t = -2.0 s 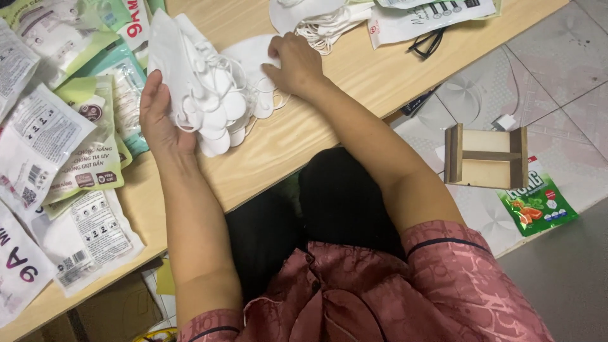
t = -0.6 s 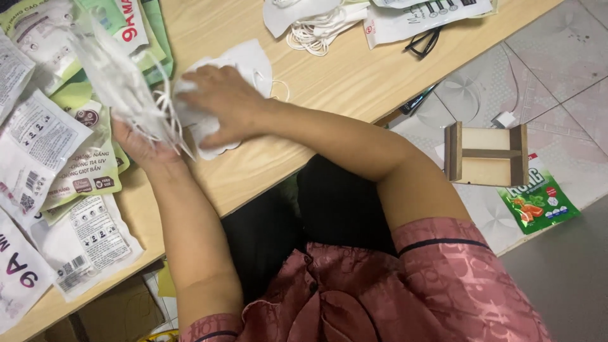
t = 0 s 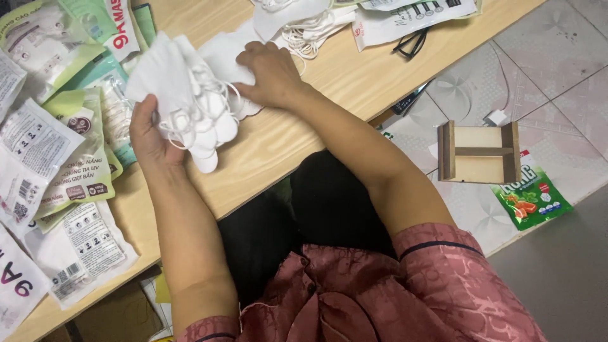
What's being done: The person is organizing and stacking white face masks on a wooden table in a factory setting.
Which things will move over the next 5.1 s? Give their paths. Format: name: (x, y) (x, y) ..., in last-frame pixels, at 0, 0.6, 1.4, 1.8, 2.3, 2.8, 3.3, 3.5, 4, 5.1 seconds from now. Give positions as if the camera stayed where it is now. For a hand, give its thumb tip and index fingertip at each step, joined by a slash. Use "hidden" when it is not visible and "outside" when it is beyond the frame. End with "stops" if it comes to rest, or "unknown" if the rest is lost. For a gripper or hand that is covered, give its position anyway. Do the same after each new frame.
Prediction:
stack of white face masks: (181, 93) (181, 97) (201, 111) (204, 107) (205, 122) (199, 101) (186, 93) (189, 92) (182, 94) (192, 97)
white face mask: hidden (245, 25) (248, 39) (250, 44) (197, 79) hidden hidden hidden hidden hidden
left hand: (156, 96)/(150, 82) (159, 101)/(156, 105) (178, 105)/(173, 90) (178, 102)/(178, 91) (154, 88)/(173, 93) (160, 102)/(165, 107) (155, 101)/(157, 99) (160, 101)/(158, 98) (153, 104)/(147, 107) (168, 103)/(123, 82)
right hand: (232, 89)/(241, 69) (274, 20)/(272, 22) (254, 48)/(253, 29) (260, 54)/(261, 52) (213, 102)/(210, 96) (254, 68)/(260, 59) (260, 66)/(261, 58) (254, 69)/(259, 64) (248, 39)/(246, 40) (256, 64)/(259, 66)

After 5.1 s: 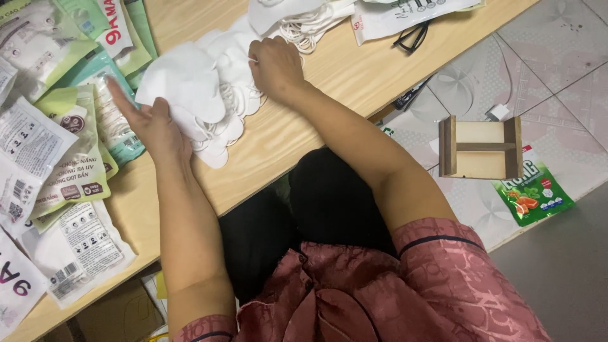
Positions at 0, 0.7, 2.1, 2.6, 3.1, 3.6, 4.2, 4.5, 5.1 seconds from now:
stack of white face masks: (188, 95) (202, 105) (207, 114) (172, 91) (179, 94) (181, 86) (171, 87) (179, 91) (202, 104)
white face mask: hidden hidden hidden (239, 56) (230, 32) hidden hidden hidden hidden
white face mask: hidden hidden hidden hidden hidden hidden hidden (222, 53) (199, 84)
left hand: (163, 102)/(117, 80) (169, 85)/(174, 88) (159, 83)/(169, 95) (145, 98)/(141, 96) (154, 101)/(129, 77) (155, 88)/(131, 77) (145, 94)/(134, 83) (153, 97)/(143, 85) (161, 87)/(169, 87)
right hand: (254, 60)/(257, 61) (221, 79)/(223, 80) (220, 72)/(224, 70) (245, 72)/(254, 45) (259, 17)/(261, 16) (254, 30)/(251, 30) (232, 59)/(246, 30) (238, 44)/(237, 39) (214, 55)/(216, 55)

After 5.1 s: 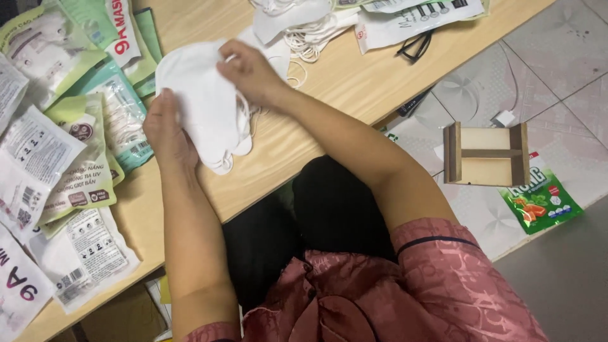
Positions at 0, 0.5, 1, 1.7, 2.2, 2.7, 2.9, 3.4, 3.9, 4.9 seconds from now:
stack of white face masks: (204, 109) (149, 118) (187, 131) (193, 150) (193, 154) (195, 156) (195, 153) (198, 151) (200, 164) (194, 148)
loose pile of white masks: (268, 52) (237, 71) (221, 72) (200, 81) stops
white face mask: hidden hidden hidden (222, 62) (210, 49) (192, 130) hidden hidden hidden hidden
white face mask: hidden hidden hidden hidden hidden hidden hidden (217, 58) (180, 139) hidden
left hand: (165, 93)/(173, 93) (131, 128)/(134, 109) (161, 138)/(157, 127) (170, 154)/(165, 144) (167, 151)/(169, 143) (160, 153)/(162, 149) (164, 158)/(144, 143) (169, 155)/(169, 143) (154, 144)/(165, 140) (173, 149)/(173, 146)
right hand: (216, 62)/(218, 62) (199, 155)/(187, 94) (252, 72)/(235, 50) (246, 64)/(236, 50) (242, 65)/(235, 59) (206, 103)/(204, 98) (245, 86)/(235, 74) (249, 69)/(239, 60) (208, 141)/(201, 141) (220, 80)/(212, 80)

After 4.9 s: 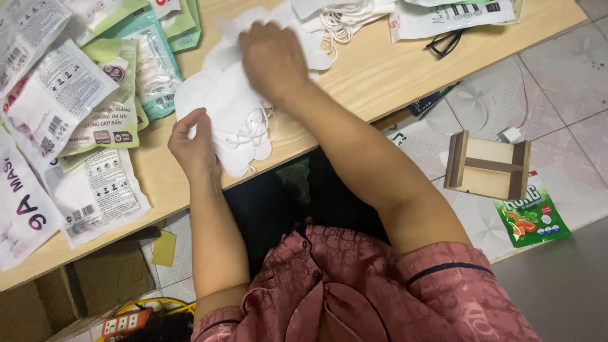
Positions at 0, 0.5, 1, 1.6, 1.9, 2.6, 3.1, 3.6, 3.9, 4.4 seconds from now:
stack of white face masks: (223, 116) (222, 121) (226, 116) (223, 127) (228, 130) (224, 117) (219, 128) (205, 119) (195, 111) (218, 117)
white face mask: (237, 43) (218, 103) hidden hidden hidden hidden hidden hidden hidden hidden
white face mask: hidden hidden (270, 49) (211, 106) (211, 106) hidden hidden hidden hidden hidden
white face mask: hidden hidden hidden hidden hidden (257, 27) (206, 106) hidden hidden hidden
left hand: (204, 113)/(203, 110) (196, 115)/(193, 134) (202, 116)/(202, 112) (196, 112)/(202, 118) (200, 112)/(203, 114) (198, 119)/(202, 112) (198, 117)/(191, 106) (178, 124)/(179, 112) (168, 121)/(170, 107) (192, 116)/(191, 101)
right hand: (260, 52)/(252, 51) (235, 77)/(235, 68) (296, 61)/(288, 61) (222, 95)/(226, 101) (221, 115)/(217, 114) (281, 46)/(276, 43) (229, 95)/(222, 96) (298, 69)/(289, 58) (295, 48)/(293, 41) (222, 50)/(232, 37)

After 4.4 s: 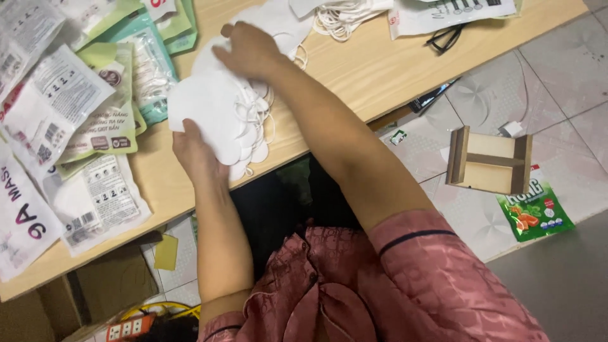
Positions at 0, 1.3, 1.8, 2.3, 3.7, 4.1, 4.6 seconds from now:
loose pile of white masks: (266, 33) (238, 43) (238, 43) hidden hidden hidden hidden
white face mask: hidden (271, 45) (269, 58) (234, 50) hidden hidden hidden
white face mask: hidden hidden hidden hidden (244, 43) (242, 36) (237, 21)
left hand: (187, 119)/(186, 104) (184, 120)/(185, 112) (201, 118)/(181, 111) (187, 115)/(182, 109) (201, 117)/(186, 108) (204, 115)/(188, 107) (197, 114)/(186, 108)
right hand: (216, 51)/(225, 38) (211, 91)/(236, 92) (283, 47)/(307, 23) (240, 12)/outside unknown

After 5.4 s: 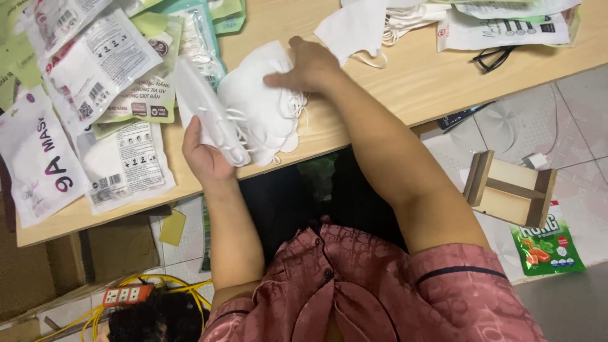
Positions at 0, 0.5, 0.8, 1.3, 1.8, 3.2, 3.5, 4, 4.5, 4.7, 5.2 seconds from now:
stack of white face masks: (207, 109) (235, 112) (245, 114) (242, 108) (243, 124) (224, 111) (224, 113) (231, 112) stops
small batch of white masks: (261, 100) (298, 70) (299, 65) (305, 61) stops
white face mask: hidden hidden hidden (295, 30) (236, 70) hidden hidden hidden hidden hidden hidden
white face mask: hidden hidden hidden hidden hidden hidden hidden (288, 57) (270, 51) (225, 102) hidden
white face mask: hidden hidden hidden hidden hidden hidden hidden hidden hidden (302, 60) (285, 59)
left hand: (198, 118)/(202, 102) (221, 116)/(205, 108) (235, 116)/(195, 104) (231, 114)/(199, 106) (217, 109)/(210, 99) (207, 120)/(205, 110) (208, 121)/(206, 114) (216, 119)/(204, 111) (213, 118)/(204, 111) (215, 115)/(208, 106) (219, 119)/(203, 112)
right hand: (265, 82)/(293, 42) (316, 46)/(329, 11) (302, 65)/(319, 41) (306, 29)/(303, 27) (248, 73)/(246, 71) (315, 65)/(309, 57) (319, 53)/(309, 42) (299, 94)/(303, 72) (279, 61)/(284, 71) (237, 133)/(249, 134) (314, 72)/(304, 67)

